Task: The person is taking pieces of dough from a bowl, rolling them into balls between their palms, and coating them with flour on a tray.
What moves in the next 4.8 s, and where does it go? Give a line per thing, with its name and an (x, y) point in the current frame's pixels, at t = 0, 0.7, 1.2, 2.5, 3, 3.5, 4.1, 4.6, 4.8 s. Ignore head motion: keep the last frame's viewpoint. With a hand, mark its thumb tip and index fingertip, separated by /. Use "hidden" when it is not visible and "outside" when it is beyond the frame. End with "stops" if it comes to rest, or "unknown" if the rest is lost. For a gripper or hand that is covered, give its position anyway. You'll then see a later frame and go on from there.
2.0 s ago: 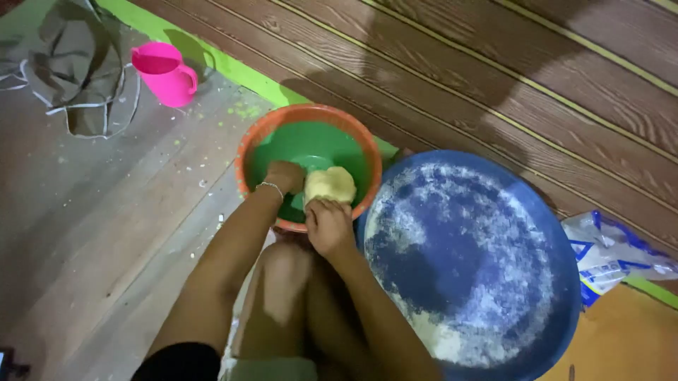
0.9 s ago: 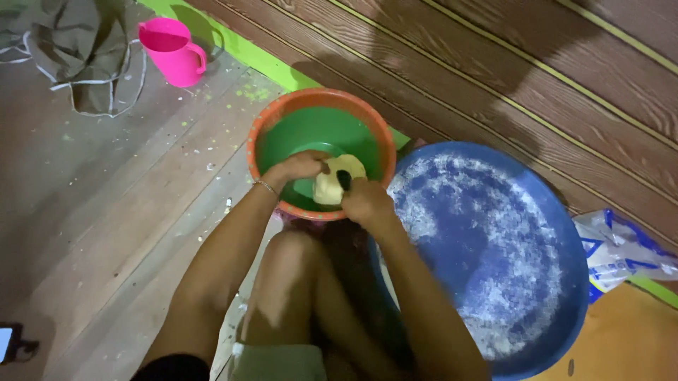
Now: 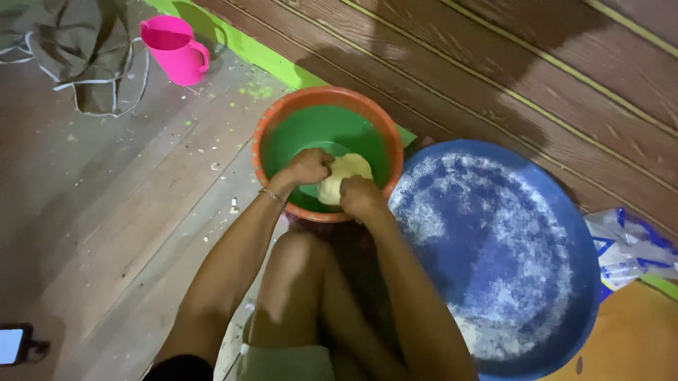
small piece of yellow dough: hidden hidden hidden (321, 160) (320, 163) (310, 175) (312, 163) (314, 161) (319, 170)
metal spoon: (344, 188) hidden hidden (338, 182) (330, 189) (325, 186) (331, 181) (361, 199) (379, 209)
left hand: (331, 172)/(335, 162) (328, 174)/(336, 163) (338, 192)/(340, 166) (324, 167)/(326, 158) (327, 178)/(326, 163) (316, 167)/(319, 170) (312, 142)/(315, 150) (318, 146)/(323, 145) (336, 134)/(328, 147)
right hand: (348, 195)/(350, 197) (343, 184)/(343, 196) (342, 179)/(342, 186) (346, 192)/(345, 201) (342, 201)/(344, 203) (328, 190)/(335, 193) (334, 185)/(338, 189) (356, 206)/(360, 211) (361, 212)/(360, 214)

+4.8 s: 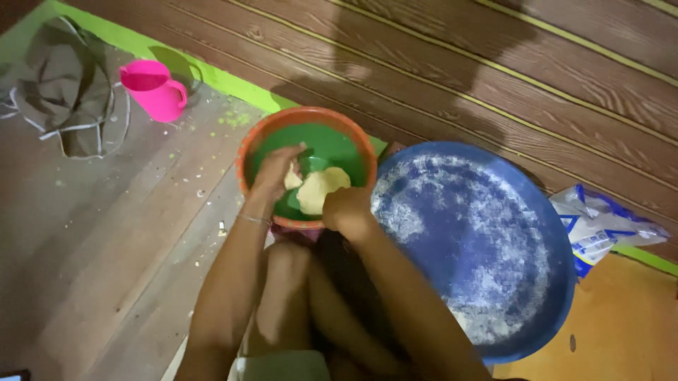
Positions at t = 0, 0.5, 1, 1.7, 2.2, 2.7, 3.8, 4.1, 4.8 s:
small piece of yellow dough: (292, 177) (489, 285) (511, 293) (515, 312) (485, 317) (511, 312) (494, 306) (473, 310) (486, 302)
metal spoon: (347, 200) (398, 217) stops
left hand: (303, 143)/(298, 155) (425, 215)/(483, 257) (508, 268)/(525, 262) (506, 274)/(508, 243) (430, 243)/(454, 286) (493, 272)/(511, 238) (442, 271)/(506, 287) (429, 238)/(456, 288) (445, 259)/(502, 284)
right hand: (337, 210)/(338, 213) (462, 270)/(474, 257) (551, 291)/(519, 268) (545, 280)/(495, 300) (545, 300)/(503, 269) (540, 282)/(505, 273) (567, 289)/(524, 267) (539, 292)/(503, 273) (543, 272)/(533, 259)

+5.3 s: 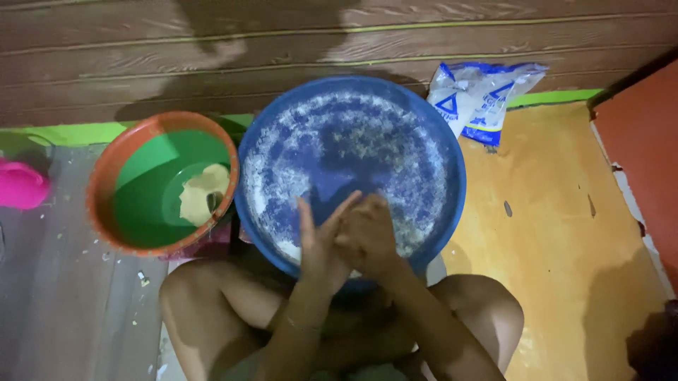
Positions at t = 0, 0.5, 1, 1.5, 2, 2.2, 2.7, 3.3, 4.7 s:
small piece of yellow dough: (358, 243) (363, 251) (366, 248) (348, 249) (367, 242) (368, 234) (356, 248) (363, 252) (350, 256)
left hand: (337, 218)/(307, 190) (317, 203)/(353, 241) (312, 194)/(373, 186) (300, 206)/(337, 244) (307, 196)/(368, 186) (319, 214)/(365, 190) (297, 203)/(342, 211) (310, 211)/(354, 243) (289, 200)/(349, 190)
right hand: (349, 228)/(341, 235) (399, 188)/(379, 179) (393, 216)/(355, 234) (392, 215)/(365, 201) (416, 202)/(374, 238) (421, 188)/(379, 204) (347, 251)/(336, 230) (417, 200)/(393, 200) (345, 252)/(331, 240)

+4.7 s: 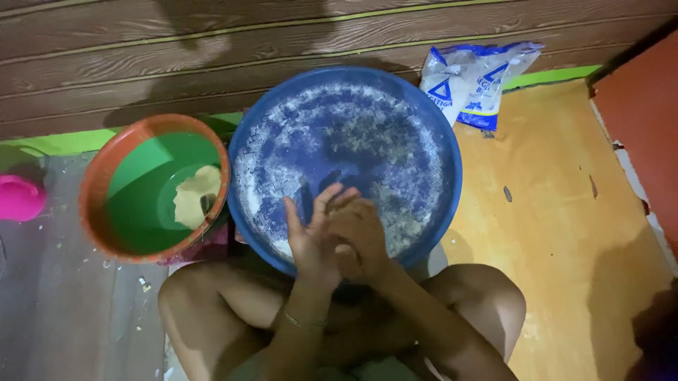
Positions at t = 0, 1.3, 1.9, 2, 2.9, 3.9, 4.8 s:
small piece of yellow dough: (344, 252) (334, 231) (321, 242) (320, 243) (351, 238) (342, 209) (334, 209)
left hand: (279, 198)/(341, 184) (275, 205)/(337, 187) (273, 196)/(316, 217) (268, 198)/(313, 218) (314, 211)/(348, 218) (338, 215)/(335, 192) (336, 221)/(329, 192)
right hand: (337, 249)/(323, 238) (312, 249)/(319, 248) (315, 252)/(304, 225) (314, 262)/(303, 231) (390, 196)/(366, 177) (341, 218)/(358, 238) (345, 210)/(366, 246)

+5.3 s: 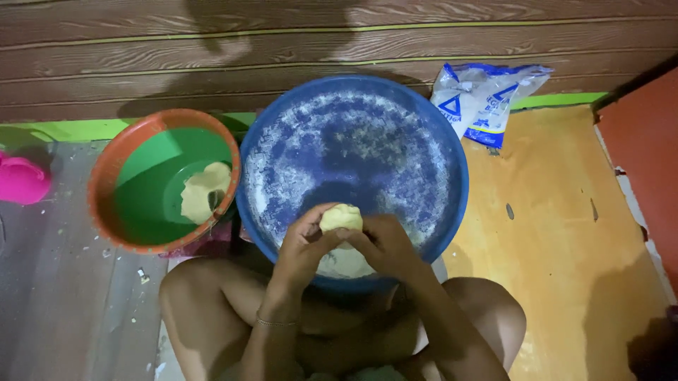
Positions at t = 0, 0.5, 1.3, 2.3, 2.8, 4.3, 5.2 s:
left hand: (347, 232)/(342, 205) (350, 238)/(337, 210) (349, 239)/(345, 202) (360, 242)/(353, 206) (357, 225)/(343, 191) (354, 231)/(346, 224) (347, 218)/(342, 225)
right hand: (344, 226)/(369, 253) (348, 233)/(365, 252) (360, 221)/(374, 251) (375, 224)/(371, 249) (364, 211)/(373, 251) (358, 222)/(373, 262) (359, 221)/(369, 260)

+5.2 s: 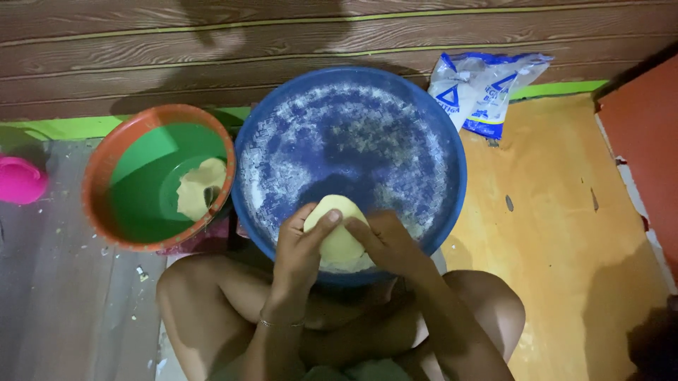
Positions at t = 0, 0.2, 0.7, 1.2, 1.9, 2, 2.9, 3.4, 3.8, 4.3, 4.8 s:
small piece of yellow dough: (337, 226) (339, 234) (345, 228) (348, 217) (340, 222) (341, 221) (348, 221) (353, 212) (347, 217) stops
left hand: (340, 213)/(336, 220) (346, 219)/(338, 224) (339, 219)/(335, 211) (349, 226)/(340, 197) (345, 222)/(334, 200) (344, 223)/(333, 194) (343, 225)/(331, 197) (345, 224)/(342, 207) (340, 219)/(339, 209) (340, 220)/(325, 185) (337, 213)/(324, 189)
right hand: (353, 215)/(365, 254) (356, 223)/(370, 253) (363, 214)/(373, 255) (362, 213)/(366, 249) (367, 220)/(368, 243) (363, 217)/(364, 247) (360, 228)/(359, 244) (359, 220)/(353, 232) (361, 220)/(357, 234) (360, 213)/(354, 232) (360, 214)/(353, 232)

